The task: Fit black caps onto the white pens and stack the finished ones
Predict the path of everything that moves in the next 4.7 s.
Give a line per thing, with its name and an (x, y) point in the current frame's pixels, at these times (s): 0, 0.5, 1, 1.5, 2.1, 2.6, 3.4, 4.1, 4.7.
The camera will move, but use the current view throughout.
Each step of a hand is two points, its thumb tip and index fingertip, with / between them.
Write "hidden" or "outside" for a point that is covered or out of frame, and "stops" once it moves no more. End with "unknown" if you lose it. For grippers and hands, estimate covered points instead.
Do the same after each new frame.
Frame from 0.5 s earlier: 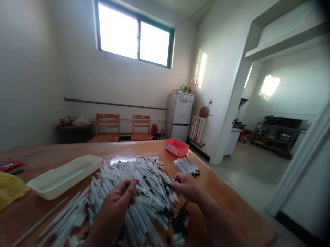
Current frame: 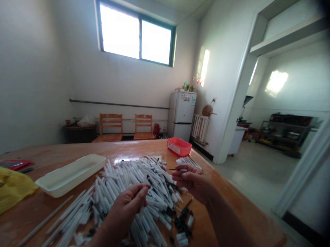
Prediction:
white pen barrel: (145, 191) (158, 198) (160, 198) (159, 196) (153, 191) (152, 190) (152, 189) stops
thin ink refill: (176, 169) (178, 176) (173, 177) (164, 184) hidden hidden hidden hidden hidden
left hand: (149, 188)/(152, 190) (159, 205)/(160, 214) (162, 208)/(164, 219) (160, 206)/(161, 217) (154, 197)/(157, 201) (154, 196)/(157, 198) (155, 197)/(158, 199) (154, 198)/(158, 199) (153, 195)/(156, 199)
right hand: (182, 174)/(178, 169) (188, 163)/(185, 162) (182, 167)/(179, 165) (169, 179)/(164, 177) (178, 224)/(177, 219) (179, 235)/(177, 231) outside (176, 198)/(175, 195) (166, 174)/(165, 172)

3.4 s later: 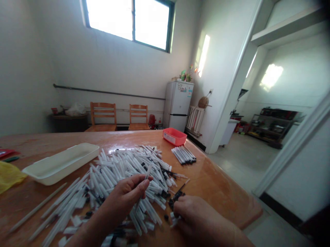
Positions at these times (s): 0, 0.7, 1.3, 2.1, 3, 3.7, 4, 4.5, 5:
white pen barrel: (147, 175) (148, 174) (147, 173) (128, 175) (133, 175) (134, 173) stops
left hand: (150, 182)/(153, 183) (150, 182)/(154, 184) (148, 180)/(151, 184) (124, 163)/(125, 170) (128, 165)/(130, 170) (132, 167)/(133, 172) stops
right hand: (182, 223)/(180, 223) (171, 181)/(170, 179) (161, 161)/(160, 160) (142, 187)/(144, 183) (142, 185)/(143, 182) (145, 178)/(146, 178) stops

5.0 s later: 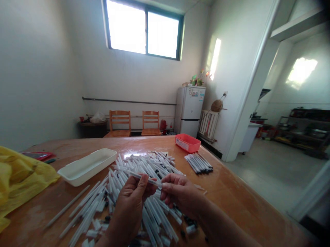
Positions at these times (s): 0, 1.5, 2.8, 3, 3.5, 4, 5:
white pen barrel: (148, 180) (144, 168) (142, 167) (142, 167) (145, 168) (145, 171) (157, 177)
left hand: (149, 176)/(148, 180) (147, 174)/(149, 168) (144, 174)/(146, 170) (145, 175)/(147, 170) (148, 176)/(149, 171) (148, 176)/(150, 171) (157, 181)/(161, 182)
right hand: (163, 185)/(161, 186) (190, 172)/(189, 172) (192, 191)/(189, 192) (199, 192)/(196, 192) (205, 207)/(206, 208) (204, 207)/(206, 209) (174, 165)/(174, 164)

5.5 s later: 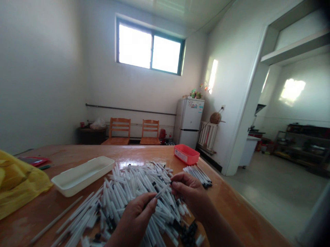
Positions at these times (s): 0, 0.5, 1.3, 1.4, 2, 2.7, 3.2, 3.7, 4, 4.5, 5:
left hand: (159, 200)/(164, 198) (159, 200)/(165, 198) (160, 202)/(165, 200) (160, 202)/(165, 200) (160, 203)/(165, 201) (160, 203)/(163, 201) (159, 204)/(163, 202) (159, 204)/(162, 201) (157, 204)/(161, 200) (155, 203)/(159, 199) (154, 201)/(157, 193)
right hand: (173, 184)/(173, 182) (172, 186)/(172, 184) (172, 188)/(171, 186) (172, 188)/(171, 186) (170, 186)/(174, 195) (172, 182)/(177, 197) (172, 183)/(177, 198) (171, 185)/(176, 197) (169, 186)/(175, 198) stops

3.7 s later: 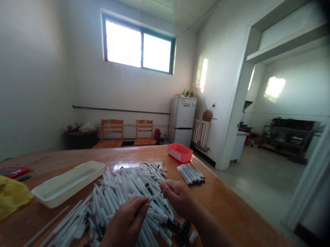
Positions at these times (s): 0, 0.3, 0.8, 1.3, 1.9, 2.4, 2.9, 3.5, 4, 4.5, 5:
white pen barrel: (154, 197) (154, 198) (152, 198) (152, 197) (137, 191) (137, 192) (170, 160) (188, 172) (190, 171) hidden hidden
left hand: (151, 206)/(154, 203) (149, 207)/(153, 202) (147, 205)/(151, 201) (146, 204)/(149, 195) (129, 189)/(132, 190) (129, 187)/(132, 188) (129, 187)/(127, 185) (127, 187)/(127, 188) stops
right hand: (162, 186)/(168, 197) (161, 187)/(167, 199) (162, 186)/(165, 199) (161, 184)/(165, 198) (159, 184)/(159, 197) (158, 185)/(159, 200) (180, 171)/(180, 175) (195, 178)/(195, 180) (193, 176)/(193, 177) (169, 193)/(172, 195) (168, 205)/(173, 206)

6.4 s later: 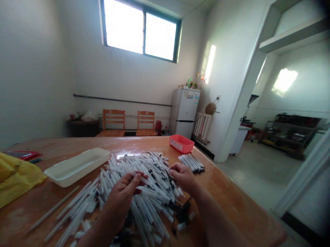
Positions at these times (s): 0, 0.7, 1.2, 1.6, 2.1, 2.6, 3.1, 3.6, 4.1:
white pen barrel: (140, 178) (134, 175) (140, 176) (141, 182) (143, 182) (148, 184) (153, 183) (150, 180) (149, 181)
thin ink refill: hidden hidden (166, 161) (169, 163) (168, 167) (168, 172) (160, 175) hidden hidden
left hand: (142, 175)/(146, 177) (139, 174)/(140, 170) (143, 179)/(144, 174) (145, 183)/(146, 178) (146, 185)/(148, 179) (149, 187)/(153, 182) (152, 189)/(155, 186) (151, 187)/(154, 182) (150, 186)/(152, 183)
right hand: (169, 172)/(169, 175) (168, 176)/(170, 178) (181, 159)/(180, 161) (186, 158)/(186, 160) (184, 160)/(184, 161) (184, 160)/(183, 161) (165, 177)/(159, 176) (182, 198)/(180, 198) (180, 210)/(179, 207)

